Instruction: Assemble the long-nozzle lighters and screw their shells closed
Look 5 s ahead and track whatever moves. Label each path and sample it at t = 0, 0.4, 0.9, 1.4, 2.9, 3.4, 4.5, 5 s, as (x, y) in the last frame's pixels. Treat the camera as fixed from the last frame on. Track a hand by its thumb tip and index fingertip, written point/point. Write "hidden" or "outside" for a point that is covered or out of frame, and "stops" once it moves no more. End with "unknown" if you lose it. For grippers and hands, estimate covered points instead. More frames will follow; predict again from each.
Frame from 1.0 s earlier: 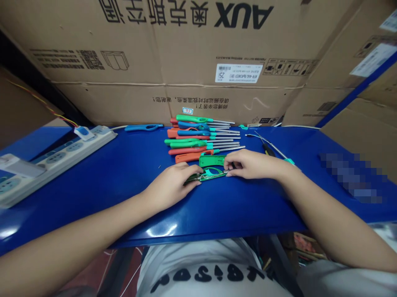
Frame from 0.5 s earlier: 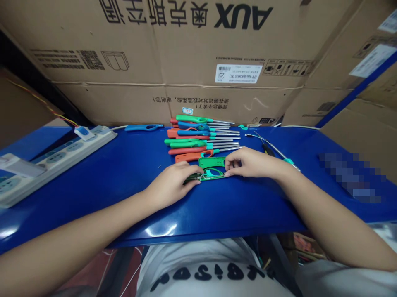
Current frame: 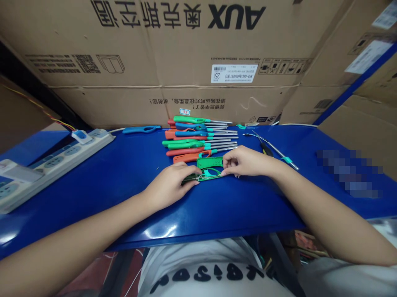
green lighter shell cover: (210, 163) (211, 162) (211, 161) (206, 156) (205, 176) stops
left hand: (197, 181)/(202, 175) (197, 180)/(201, 174) (201, 182)/(205, 175) (199, 177)/(206, 166) (196, 183)/(198, 176) (196, 183)/(198, 176) (195, 184)/(197, 176) (191, 185)/(195, 178)
right hand: (221, 177)/(229, 173) (224, 165)/(228, 162) (230, 163)/(228, 163) (224, 155)/(225, 156) (214, 184)/(207, 173) (213, 184)/(209, 173) (212, 184)/(210, 173) (215, 183)/(210, 175)

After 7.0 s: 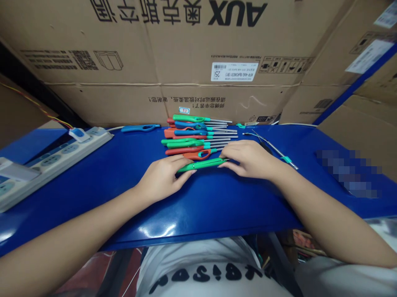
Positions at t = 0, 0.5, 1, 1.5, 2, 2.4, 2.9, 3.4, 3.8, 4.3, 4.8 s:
left hand: (194, 172)/(196, 165) (198, 176)/(200, 167) (198, 175)/(200, 168) (196, 173)/(196, 169) (197, 175)/(198, 171) (200, 178)/(200, 168) (199, 180)/(202, 171) (196, 174)/(196, 166) (195, 172)/(197, 161) (200, 168)/(198, 179) (199, 167)/(198, 181)
right hand: (221, 165)/(224, 163) (223, 170)/(225, 175) (225, 165)/(221, 169) (219, 171)/(212, 164) (217, 167)/(217, 166) (214, 169)/(216, 168) (214, 176)/(207, 170) (235, 163)/(229, 149) (230, 157)/(228, 156) (223, 160)/(219, 160) (223, 162)/(219, 161)

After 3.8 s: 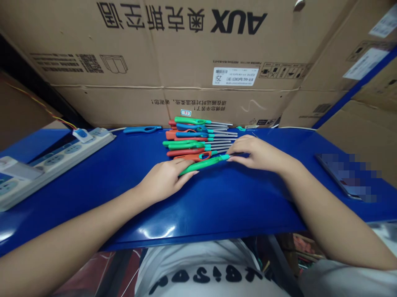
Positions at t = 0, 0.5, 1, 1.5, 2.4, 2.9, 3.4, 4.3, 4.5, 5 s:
green long-nozzle lighter body: (207, 163) (204, 165) (203, 167) (208, 175) (219, 175) (223, 180) (234, 174) (224, 178) stops
black and yellow screwdriver: (264, 151) (264, 151) (264, 151) (264, 151) (261, 148) (252, 127) (143, 175) (230, 141) (232, 141) (233, 146)
left hand: (196, 173)/(198, 163) (201, 170)/(199, 180) (200, 169)/(198, 182) (201, 183)/(197, 181) (199, 188)/(205, 176) (201, 195)/(215, 184) (207, 206)/(221, 192) (196, 162)/(196, 159) (197, 167)/(197, 164) (201, 177)/(202, 174)
right hand: (230, 159)/(228, 158) (224, 162)/(219, 162) (224, 163)/(219, 163) (218, 177)/(222, 176) (259, 155)/(259, 145) (242, 125)/(236, 128) (178, 172)/(174, 170) (232, 128)/(228, 139) (233, 127)/(229, 140) (228, 132)/(226, 144)

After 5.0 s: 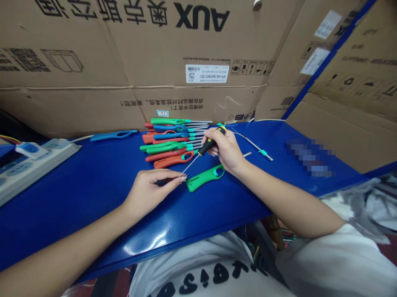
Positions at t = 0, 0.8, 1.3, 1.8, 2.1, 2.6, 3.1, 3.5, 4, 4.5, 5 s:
green long-nozzle lighter body: (208, 176) (208, 176) (199, 182) (198, 182) (199, 182) (201, 181) (203, 180) stops
black and yellow screwdriver: (208, 145) (196, 152) (193, 153) (191, 154) (186, 153) (182, 151) (190, 156) (193, 156) (199, 158) (196, 163) (190, 161)
left hand: (184, 179)/(185, 177) (196, 194)/(195, 199) (195, 194)/(196, 173) (194, 192)/(199, 177) (195, 193)/(200, 182) (194, 192)/(195, 184) (193, 192)/(194, 185) (194, 192)/(195, 185) (194, 192)/(195, 185) (195, 193)/(198, 183) (195, 192)/(199, 188)
right hand: (205, 131)/(205, 143) (185, 168)/(191, 129) (190, 164)/(184, 133) (187, 168)/(181, 137) (189, 169)/(176, 135) (185, 163)/(173, 134) (188, 161)/(177, 140) (191, 155)/(183, 145) (189, 160)/(184, 148) (191, 164)/(185, 151) (189, 162)/(187, 147)

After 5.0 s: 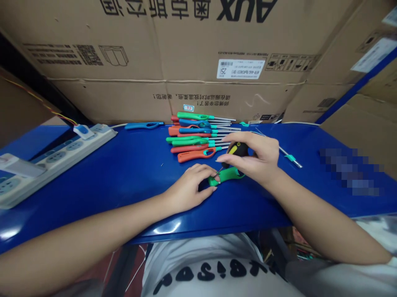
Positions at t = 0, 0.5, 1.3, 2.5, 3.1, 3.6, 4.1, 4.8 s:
green long-nozzle lighter body: (227, 175) (227, 175) (226, 176) (226, 175) (224, 176) (224, 175) (215, 183) (242, 186)
black and yellow screwdriver: (235, 152) (227, 149) (225, 151) (225, 152) (232, 153) (233, 145) (242, 152) (298, 129)
left hand: (216, 187)/(221, 183) (217, 186)/(220, 183) (217, 186)/(220, 183) (218, 187)/(220, 183) (217, 187)/(220, 179) (214, 186)/(218, 179) (211, 187)/(216, 180) (222, 185)/(228, 169)
right hand: (221, 155)/(219, 140) (227, 149)/(211, 128) (227, 149)/(202, 133) (224, 154)/(204, 144) (216, 162)/(210, 147) (225, 151)/(207, 133) (214, 163)/(198, 151) (233, 150)/(231, 137)

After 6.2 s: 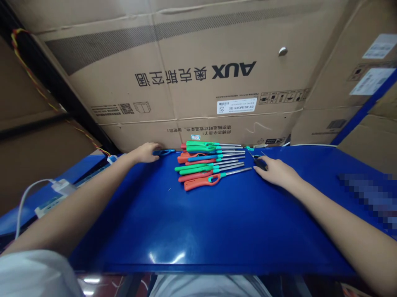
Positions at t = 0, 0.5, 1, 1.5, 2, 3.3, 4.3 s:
blue lighter shell cover: (160, 152) (184, 157) (208, 192) (206, 190) (216, 186) stops
blue lighter shell half: (160, 153) (184, 159) (210, 195) (216, 216) (219, 212) (207, 213) (207, 213)
metal nozzle tube with teal collar and wires: (296, 179) (296, 179) (296, 179) (296, 179) (297, 180) (231, 191) (231, 191)
left hand: (159, 156)/(162, 150) (180, 167)/(177, 166) (211, 199)/(214, 187) (209, 196)/(210, 179) (219, 228)/(216, 208) (215, 206)/(216, 185) (203, 182)/(211, 196)
right hand: (255, 166)/(259, 160) (241, 177)/(237, 160) (225, 201)/(228, 200) (228, 201)/(241, 202) (284, 171)/(291, 172) (236, 195)/(229, 190) (234, 194)/(231, 190)

